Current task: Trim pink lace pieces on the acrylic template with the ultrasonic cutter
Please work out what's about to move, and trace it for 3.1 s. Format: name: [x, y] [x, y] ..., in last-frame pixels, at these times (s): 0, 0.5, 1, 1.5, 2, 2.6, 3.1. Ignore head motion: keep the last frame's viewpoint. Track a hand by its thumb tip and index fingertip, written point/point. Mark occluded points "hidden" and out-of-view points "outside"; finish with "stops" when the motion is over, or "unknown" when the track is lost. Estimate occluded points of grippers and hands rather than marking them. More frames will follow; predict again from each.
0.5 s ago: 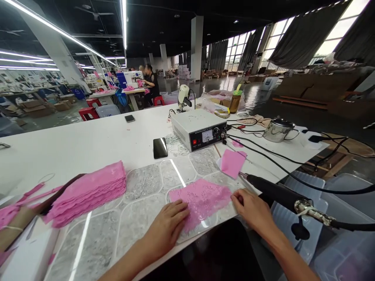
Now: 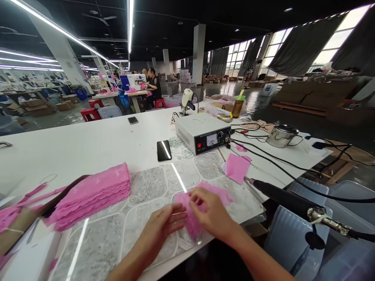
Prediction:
pink lace piece: [198, 205] [189, 210] [188, 215] [193, 212] stops
left hand: [174, 204]/[186, 208] [162, 220]/[159, 209] [132, 241]/[135, 229] [150, 251]/[160, 232] [149, 257]/[156, 230] [139, 275]/[146, 240] [125, 267]/[132, 271]
right hand: [193, 201]/[192, 206] [183, 215]/[178, 217] [194, 227]/[188, 230] [185, 237]/[176, 234] [181, 237]/[171, 236] [166, 245]/[151, 236] [150, 269]/[138, 256]

